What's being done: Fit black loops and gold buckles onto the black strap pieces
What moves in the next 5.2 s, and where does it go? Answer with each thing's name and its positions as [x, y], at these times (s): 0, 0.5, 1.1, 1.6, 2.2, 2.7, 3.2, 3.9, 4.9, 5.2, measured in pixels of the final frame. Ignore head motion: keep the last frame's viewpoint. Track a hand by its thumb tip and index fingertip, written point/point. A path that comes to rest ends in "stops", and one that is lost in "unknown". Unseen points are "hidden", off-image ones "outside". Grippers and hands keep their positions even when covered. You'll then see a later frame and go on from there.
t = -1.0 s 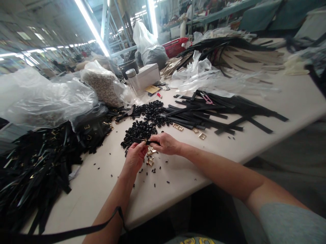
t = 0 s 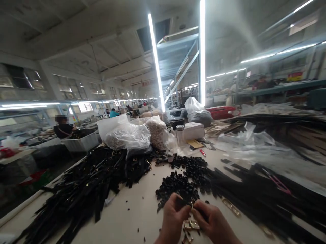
black strap piece: [194, 208] [192, 212] [195, 218] [190, 202] [194, 177] [192, 179] [186, 184] [181, 187] [185, 197] [185, 195]
gold buckle: [192, 204] [193, 208] [194, 212] [189, 205] [197, 198] [199, 200] [194, 207] [191, 209] stops
small black loop: hidden hidden hidden hidden hidden [172, 224] [177, 214] [183, 204] [188, 211] [188, 208]
left hand: [190, 206]/[185, 206] [193, 212]/[192, 206] [195, 222]/[192, 220] [191, 211]/[188, 207] [174, 194]/[171, 192] [173, 225]/[172, 222] [178, 216]/[178, 213] [185, 205]/[180, 201] [189, 211]/[186, 209] [188, 208]/[184, 204]
right hand: [191, 209]/[196, 219] [193, 213]/[198, 223] [195, 207]/[198, 210] [188, 211]/[187, 209] [196, 198]/[195, 198] [198, 196]/[199, 201] [194, 204]/[195, 208] [189, 211]/[191, 214] [191, 216]/[199, 224] [190, 209]/[196, 218]

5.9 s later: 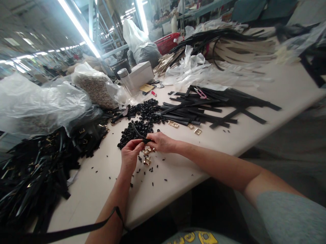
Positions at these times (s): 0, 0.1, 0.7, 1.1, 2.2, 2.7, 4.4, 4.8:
black strap piece: [139, 134] [137, 134] [137, 134] [136, 134] [133, 142] [129, 139] [143, 140] [129, 140]

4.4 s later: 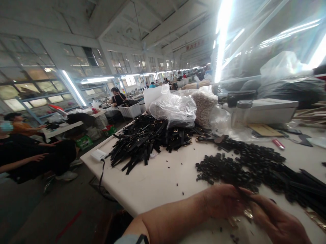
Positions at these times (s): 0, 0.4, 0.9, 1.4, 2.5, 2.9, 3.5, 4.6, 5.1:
black strap piece: [243, 194] [225, 178] [189, 156] hidden hidden hidden hidden hidden hidden
gold buckle: hidden [247, 197] [201, 162] hidden hidden hidden hidden hidden hidden
black strap piece: hidden hidden hidden hidden outside [241, 190] [246, 203] [254, 203] [263, 214]
left hand: [241, 195]/[250, 194] [248, 197]/[245, 192] [196, 157]/[194, 159] [142, 136]/[146, 138] [226, 188]/[220, 179] [224, 182]/[219, 175] [232, 195]/[226, 189] [226, 191]/[226, 209] [234, 197]/[235, 205]
right hand: [248, 205]/[242, 198] [249, 202]/[247, 206] [284, 194]/[282, 187] outside outside [277, 212]/[264, 205] [241, 205]/[237, 197] [255, 205]/[255, 208] [240, 204]/[238, 197]

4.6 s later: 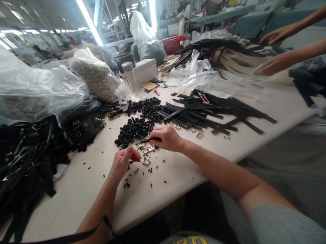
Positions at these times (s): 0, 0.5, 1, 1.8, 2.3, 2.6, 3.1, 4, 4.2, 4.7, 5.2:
black strap piece: [150, 140] [155, 142] [156, 142] [164, 134] [160, 138] [160, 138] [160, 139] [157, 139] [163, 135] [163, 137] [159, 137]
small black loop: hidden hidden hidden [131, 134] [142, 141] [143, 141] [145, 143] [146, 143] hidden hidden hidden
gold buckle: hidden hidden hidden hidden hidden hidden hidden hidden hidden [149, 158] [143, 146]
left hand: [131, 147]/[138, 158] [139, 146]/[144, 150] [140, 146]/[145, 150] [132, 135]/[131, 131] [144, 140]/[142, 139] [144, 141]/[142, 140] [144, 142]/[143, 141] [145, 150]/[141, 151] [147, 165]/[147, 162] [149, 160]/[150, 162] [145, 147]/[143, 146]
right hand: [150, 140]/[151, 141] [144, 147]/[143, 143] [147, 146]/[149, 145] [151, 135]/[153, 135] [147, 139]/[150, 140] [147, 142]/[150, 142] [147, 144]/[152, 143] [149, 141]/[154, 140] [151, 137]/[155, 136] [152, 136]/[154, 137] [152, 139]/[150, 140]

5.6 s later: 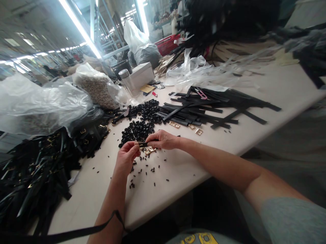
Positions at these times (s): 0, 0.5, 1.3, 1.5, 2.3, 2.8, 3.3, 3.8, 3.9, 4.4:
black strap piece: [155, 141] [154, 143] [152, 143] [153, 142] [152, 143] [152, 141] [150, 143] [152, 143] [152, 142] [143, 136]
gold buckle: [139, 144] [145, 146] [146, 144] [147, 144] [143, 143] [145, 143] [146, 145] [147, 145] [149, 143] [142, 143]
left hand: [138, 146]/[137, 144] [145, 146]/[144, 142] [146, 146]/[144, 145] [146, 146]/[144, 144] [143, 143]/[140, 143] [141, 143]/[141, 142] [145, 147]/[146, 139] [147, 148]/[146, 147] [149, 148]/[148, 147] [143, 143]/[143, 143]
right hand: [148, 146]/[146, 147] [149, 148]/[148, 151] [148, 148]/[151, 151] [149, 147]/[152, 150] [152, 144]/[154, 147] [148, 144]/[150, 145] [148, 146]/[150, 148] [150, 146]/[152, 146] [149, 143]/[153, 143] [147, 143]/[150, 142]

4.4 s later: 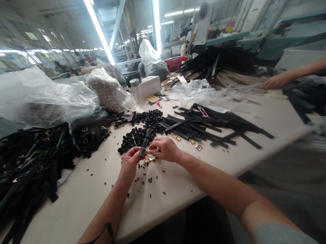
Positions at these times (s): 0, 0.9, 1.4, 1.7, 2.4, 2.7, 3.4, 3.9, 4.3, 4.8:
black strap piece: [145, 144] [146, 123] [143, 128] [142, 129] [142, 135] [141, 137] [137, 137] [138, 140] [140, 140] [140, 144]
gold buckle: [144, 150] [152, 142] [151, 143] [150, 145] [149, 147] stops
left hand: [144, 151]/[144, 151] [155, 158]/[156, 157] [153, 157]/[153, 158] [149, 151]/[146, 150] [146, 151]/[145, 146] [142, 150]/[142, 146] [142, 149]/[140, 146] [143, 151]/[142, 147] [148, 152]/[145, 149] [147, 151]/[146, 149]
right hand: [149, 151]/[151, 150] [151, 139]/[153, 141] [149, 143]/[153, 145] [149, 144]/[152, 146] [149, 144]/[151, 146] [147, 148]/[150, 149] [147, 152]/[149, 153] [148, 154]/[150, 156] [149, 152]/[151, 155] [150, 153]/[153, 157]

